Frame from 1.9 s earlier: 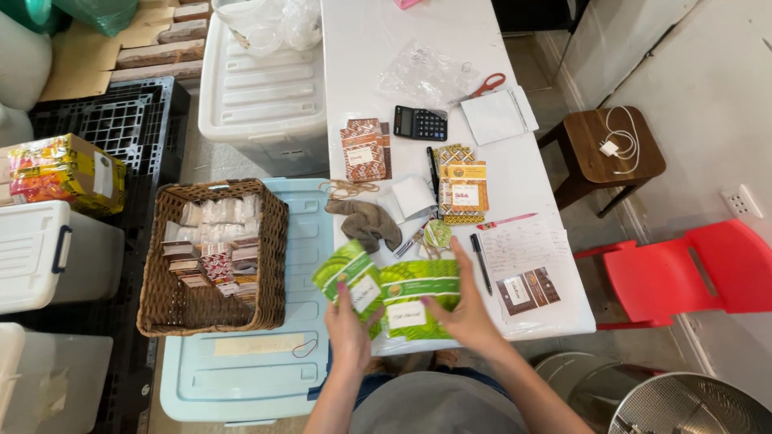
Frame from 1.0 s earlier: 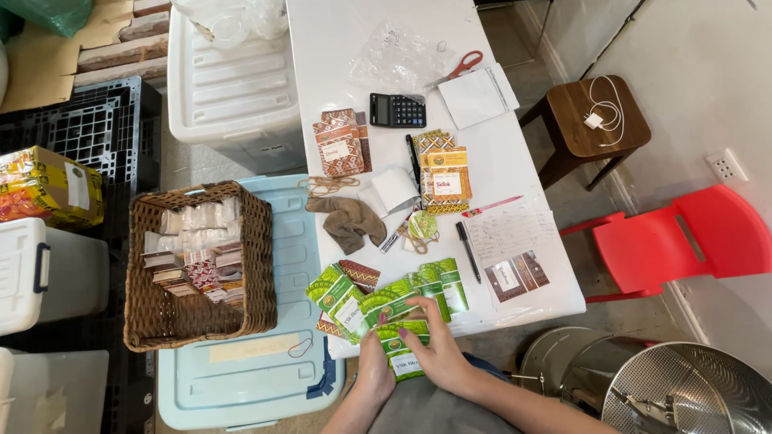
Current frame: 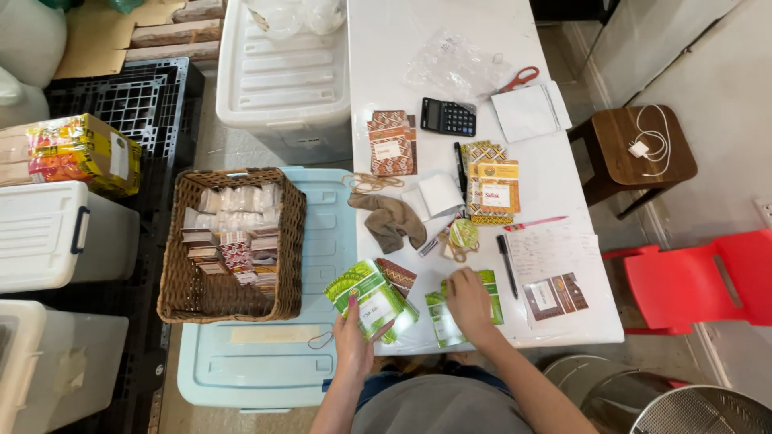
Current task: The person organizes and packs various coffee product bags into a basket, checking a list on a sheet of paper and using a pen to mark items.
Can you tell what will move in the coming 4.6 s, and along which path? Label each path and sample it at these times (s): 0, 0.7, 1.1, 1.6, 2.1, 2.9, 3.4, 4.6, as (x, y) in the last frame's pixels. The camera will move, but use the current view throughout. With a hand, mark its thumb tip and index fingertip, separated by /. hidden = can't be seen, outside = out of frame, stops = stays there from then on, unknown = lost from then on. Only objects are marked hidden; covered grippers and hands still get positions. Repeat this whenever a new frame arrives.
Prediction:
stack of green YSK Blend packets: (365, 299) (332, 288) (381, 277) (398, 287) (396, 292) (400, 297) stops
left hand: (353, 299)/(359, 295) (322, 290)/(335, 283) (366, 281)/(380, 278) (388, 287)/(379, 310) (386, 290)/(397, 291) (393, 295)/(406, 299) (388, 295)/(403, 301) (387, 298)/(393, 314)
right hand: (451, 283)/(452, 286) (386, 226)/(391, 229) (411, 267)/(406, 271) (417, 273)/(435, 283) (441, 274)/(427, 265) (424, 286)/(436, 293) (436, 287)/(425, 271) (443, 284)/(437, 266)

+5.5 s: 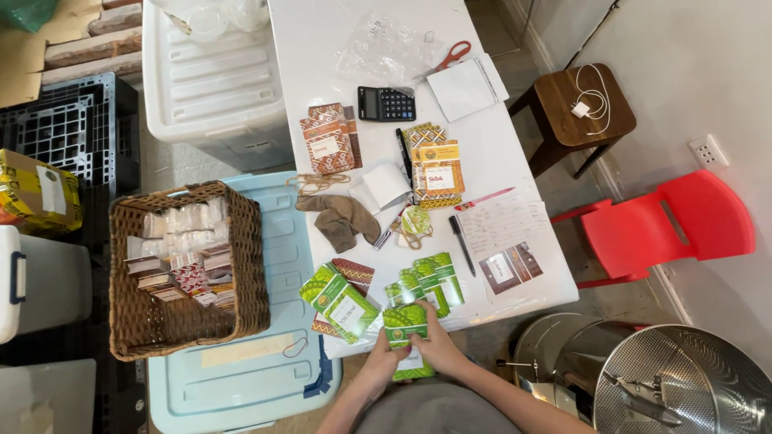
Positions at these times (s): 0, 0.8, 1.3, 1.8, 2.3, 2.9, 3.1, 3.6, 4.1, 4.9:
stack of green YSK Blend packets: (408, 340) (404, 323) (405, 314) (403, 310) (417, 306) stops
black pen: (462, 245) (462, 245) (461, 240) (544, 260) (509, 266) (509, 275) (533, 275) (530, 249) (536, 244) (518, 244)
left hand: (411, 348)/(402, 323) (399, 332)/(391, 320) (397, 324)/(384, 310) (396, 323)/(372, 311) (427, 329)/(413, 309) (482, 281)/(493, 262) (483, 285)/(494, 271) (483, 289)/(494, 270) stops
right hand: (409, 332)/(413, 299) (474, 271)/(466, 264) (459, 255)/(468, 260) (533, 248)/(520, 243) (501, 264)/(496, 254) (500, 275)/(496, 262) (514, 265)/(516, 266) (527, 230)/(503, 235) (536, 226)/(511, 238) (486, 230)/(496, 250)

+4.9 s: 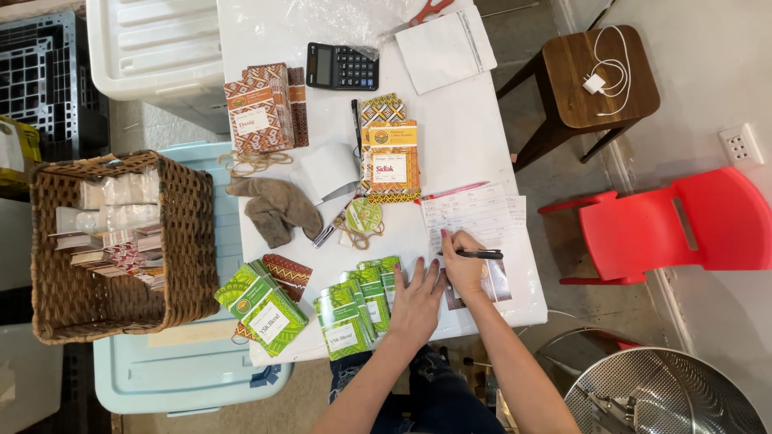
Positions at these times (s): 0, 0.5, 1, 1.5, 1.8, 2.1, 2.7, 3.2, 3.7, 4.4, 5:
black pen: (476, 253) (477, 256) (476, 253) (504, 243) (526, 249) (520, 249) (545, 254) (541, 250) (539, 247) stops
right hand: (445, 231)/(454, 256) (452, 230)/(458, 256) (453, 229)/(459, 255) (477, 216)/(476, 242) (507, 218)/(504, 246) (499, 223)/(498, 250) (526, 227)/(519, 252) (522, 221)/(519, 248) (521, 218)/(515, 243) (523, 218)/(518, 244) (528, 219)/(522, 245)

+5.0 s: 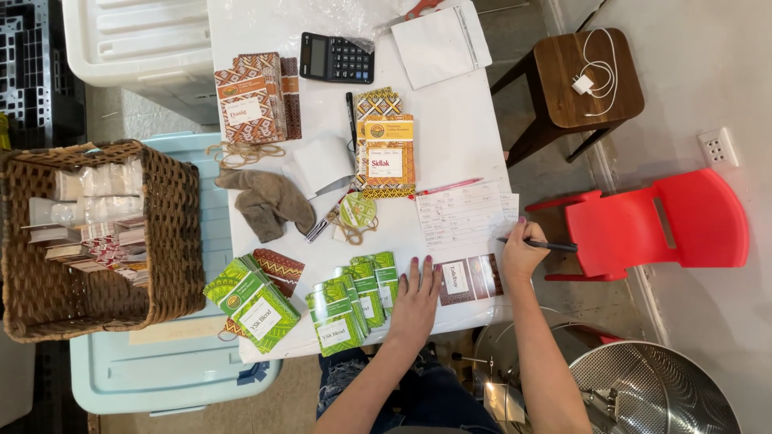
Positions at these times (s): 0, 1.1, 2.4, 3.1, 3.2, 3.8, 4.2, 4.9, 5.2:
stack of green YSK Blend packets: (337, 316) (346, 309) (358, 303) (342, 303) (344, 299) (312, 280) (303, 263) (307, 252) (297, 248)
black pen: (539, 244) (411, 253) stops
round green tags with twine: (357, 213) (357, 213) (357, 213) (357, 213) (357, 213) (364, 210) (353, 250) (361, 253) (361, 253)
left hand: (431, 301)/(439, 269) (337, 347)/(317, 317) (365, 320)/(336, 281) (344, 308)/(330, 281) (343, 305)/(338, 283) (310, 294)/(308, 279) (300, 275)/(300, 268) (305, 264)/(303, 262) (292, 261)/(289, 241)
right hand: (523, 217)/(517, 243) (360, 293)/(399, 261) (353, 293)/(358, 301) (347, 293)/(342, 302) (345, 288)/(343, 301) (353, 233)/(338, 221) (355, 217)/(360, 210) (369, 213)/(368, 208) (362, 219)/(360, 222)

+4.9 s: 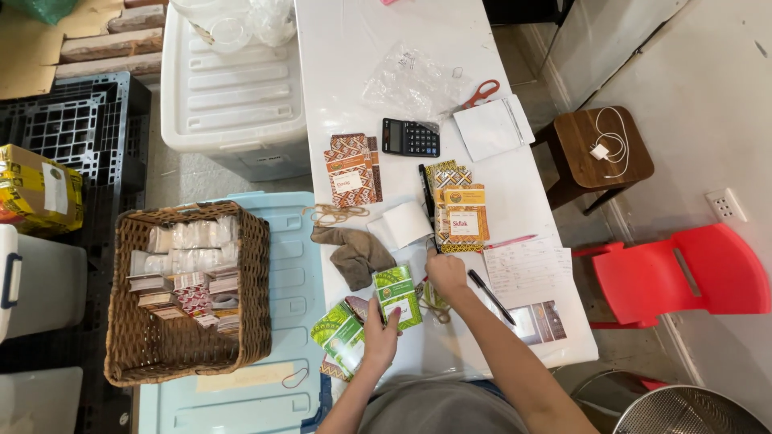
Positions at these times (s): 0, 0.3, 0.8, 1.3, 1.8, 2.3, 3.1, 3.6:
stack of green YSK Blend packets: (397, 298) (394, 294) (403, 299) (403, 312) (413, 321) (379, 312) (380, 319) (371, 349)
thin rubber band: hidden (457, 269) (467, 269) (485, 272) (415, 318) (454, 363) (409, 308) (371, 342)
left hand: (397, 308)/(392, 307) (392, 305)/(384, 288) (397, 307)/(395, 291) (391, 323)/(392, 303) (397, 331)/(408, 313) (380, 327)/(370, 296) (378, 333)/(374, 306) (360, 355)/(366, 321)
right hand: (437, 263)/(435, 258) (445, 269)/(443, 271) (462, 263)/(463, 256) (487, 270)/(482, 254) (410, 345)/(423, 307) (460, 380)/(457, 384) (411, 294)/(415, 258) (373, 335)/(369, 304)

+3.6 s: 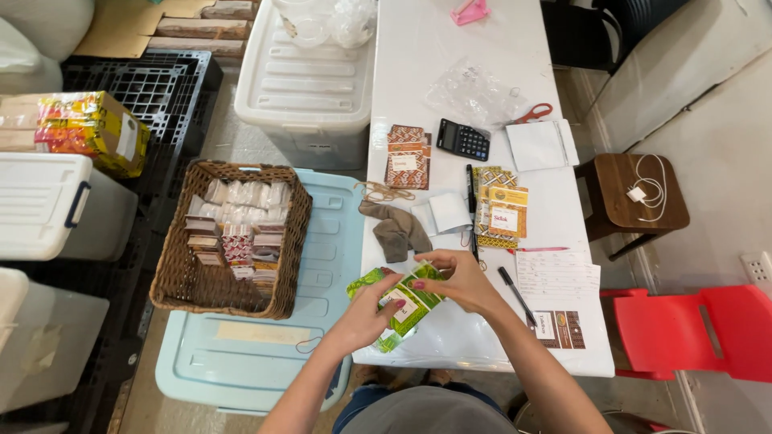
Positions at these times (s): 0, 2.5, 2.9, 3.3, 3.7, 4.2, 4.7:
stack of green YSK Blend packets: (408, 300) (210, 266) (207, 258) stops
stack of green and brown patterned packets: (374, 301) (374, 301) (374, 301) (378, 304) (382, 306) (392, 308) (379, 293)
left hand: (399, 301)/(407, 275) (206, 267)/(196, 266) (223, 263)/(216, 261) (362, 317)/(367, 315) (370, 308)/(370, 309) (359, 314)/(364, 316) (363, 269)/(379, 266)
right hand: (414, 285)/(412, 262) (432, 293)/(434, 294) (447, 299)/(449, 296) (357, 322)/(389, 276) (377, 328)/(397, 273) (395, 317)/(412, 266) (361, 302)/(391, 242)

